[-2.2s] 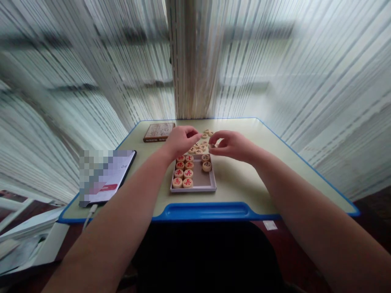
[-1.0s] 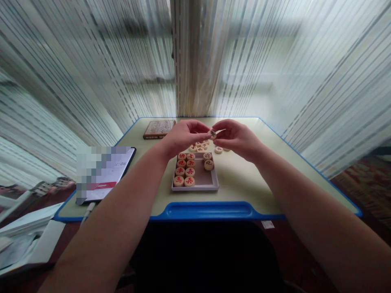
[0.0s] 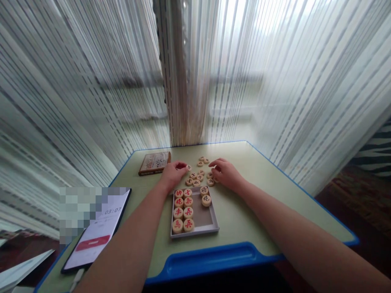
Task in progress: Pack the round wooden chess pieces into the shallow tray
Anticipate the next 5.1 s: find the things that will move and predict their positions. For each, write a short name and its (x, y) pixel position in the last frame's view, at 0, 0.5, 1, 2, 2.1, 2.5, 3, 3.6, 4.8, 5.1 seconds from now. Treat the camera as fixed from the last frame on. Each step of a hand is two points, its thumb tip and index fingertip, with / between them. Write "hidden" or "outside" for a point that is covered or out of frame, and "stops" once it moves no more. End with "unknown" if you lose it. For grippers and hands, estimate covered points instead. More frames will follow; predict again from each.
round wooden chess piece: (188, 168) (190, 169) (192, 165) hidden hidden hidden (190, 164) (207, 205) (205, 220) (207, 220)
round wooden chess piece with black character: (206, 162) (206, 163) (208, 167) (200, 163) (202, 164) (202, 162) (204, 166) (230, 183) (227, 185) (226, 186)
left hand: (189, 168)/(187, 167) (191, 167)/(188, 167) (194, 165)/(191, 165) (202, 162)/(200, 159) (203, 163)/(202, 160) (204, 168)/(202, 162) (195, 168)/(192, 162) (206, 208)/(205, 198) (208, 221)/(202, 221) (209, 223)/(206, 224)
right hand: (214, 169)/(208, 168) (210, 164)/(202, 165) (208, 170)/(206, 169) (203, 167)/(202, 163) (202, 167)/(201, 163) (202, 164)/(203, 163) (206, 168)/(203, 162) (231, 180)/(224, 179) (229, 181)/(222, 182) (228, 181)/(222, 182)

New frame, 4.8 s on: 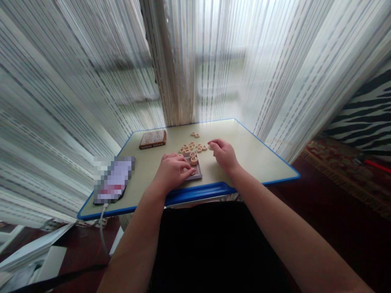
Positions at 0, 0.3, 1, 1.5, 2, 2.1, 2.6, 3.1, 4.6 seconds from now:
round wooden chess piece with black character: (210, 146) (209, 146) hidden hidden hidden hidden hidden hidden (195, 161)
left hand: (195, 170)/(192, 172) (195, 170)/(194, 174) (194, 170)/(197, 171) (196, 170)/(197, 168) (199, 174)/(198, 168) (199, 174)/(197, 171) (196, 172)/(196, 173) (195, 171)/(199, 172) (192, 164)/(191, 165)
right hand: (211, 142)/(207, 145) (211, 143)/(207, 145) (210, 143)/(206, 146) (209, 144)/(205, 146) (208, 145)/(204, 147) (208, 145)/(204, 147) (207, 144)/(204, 148) (207, 145)/(203, 148) (194, 165)/(194, 158)

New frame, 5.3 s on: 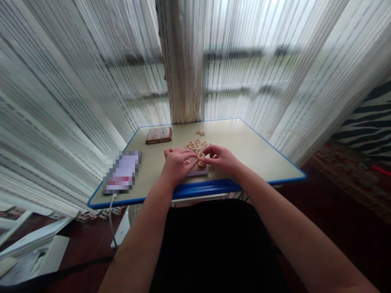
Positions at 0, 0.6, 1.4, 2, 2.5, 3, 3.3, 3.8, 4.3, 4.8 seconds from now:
left hand: (197, 159)/(198, 158) (194, 165)/(199, 166) (182, 158)/(191, 157) (181, 156)/(191, 158) (182, 155)/(191, 155) (186, 134)/(196, 134) (184, 138)/(192, 139) (187, 139)/(193, 142) (192, 134)/(193, 145) (193, 135)/(196, 145)
right hand: (202, 160)/(202, 155) (203, 164)/(202, 161) (202, 164)/(201, 160) (201, 164)/(200, 162) (211, 150)/(208, 151) (212, 137)/(207, 136) (212, 136)/(208, 136) (205, 144)/(202, 142) (205, 145)/(201, 142) (203, 143)/(197, 142)

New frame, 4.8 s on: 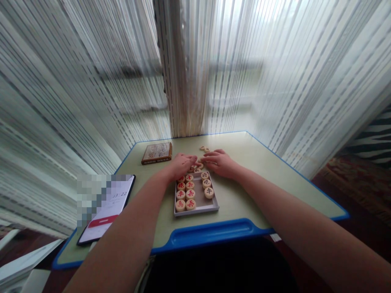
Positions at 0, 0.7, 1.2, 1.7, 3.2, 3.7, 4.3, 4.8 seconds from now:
left hand: (196, 155)/(199, 165) (197, 157)/(198, 164) (197, 156)/(198, 163) (198, 163)/(197, 167) (188, 169)/(196, 163) (183, 163)/(189, 160) (189, 165)/(191, 163) (188, 165)/(191, 162)
right hand: (207, 163)/(201, 161) (205, 164)/(204, 160) (209, 157)/(205, 154) (208, 155)/(207, 148) (216, 165)/(209, 159) (213, 163)/(208, 160) (212, 164)/(210, 162) (212, 165)/(206, 160)

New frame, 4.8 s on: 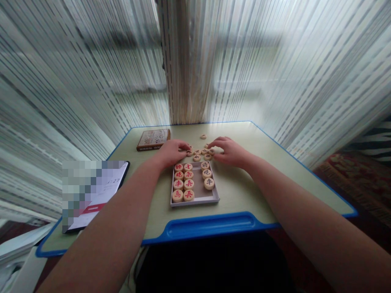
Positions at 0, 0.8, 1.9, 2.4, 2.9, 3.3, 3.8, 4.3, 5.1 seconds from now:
round wooden chess piece with dark character: hidden hidden hidden hidden hidden hidden hidden (209, 152) (208, 142)
left hand: (188, 153)/(191, 151) (185, 148)/(189, 148) (196, 152)/(195, 152) (194, 153)/(194, 152) (191, 153)/(192, 152) (191, 153)/(190, 151) (192, 152)/(190, 150) (192, 150)/(190, 150) (208, 149)/(209, 139)
right hand: (214, 155)/(207, 150) (209, 157)/(202, 151) (208, 149)/(202, 150) (209, 150)/(204, 151) (210, 151)/(204, 152) (212, 152)/(204, 153) (212, 149)/(205, 150) (213, 147)/(207, 149) (211, 144)/(211, 141)

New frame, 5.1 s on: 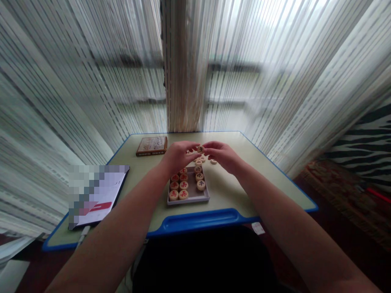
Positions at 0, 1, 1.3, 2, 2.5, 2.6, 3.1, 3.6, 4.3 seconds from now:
round wooden chess piece with dark character: (201, 149) (211, 176) (204, 191) stops
left hand: (201, 154)/(201, 146) (205, 166)/(206, 160) (197, 191)/(199, 187) (203, 198)/(201, 194) (205, 200)/(204, 193) (205, 200)/(203, 195) (202, 194)/(197, 190) (204, 198)/(203, 194) (188, 205)/(194, 159)
right hand: (203, 151)/(203, 148) (212, 177)/(210, 170) (208, 192)/(206, 188) (203, 192)/(202, 189) (207, 191)/(205, 190) (208, 190)/(205, 190) (211, 175)/(205, 175) (205, 161)/(201, 161) (204, 162)/(202, 160)

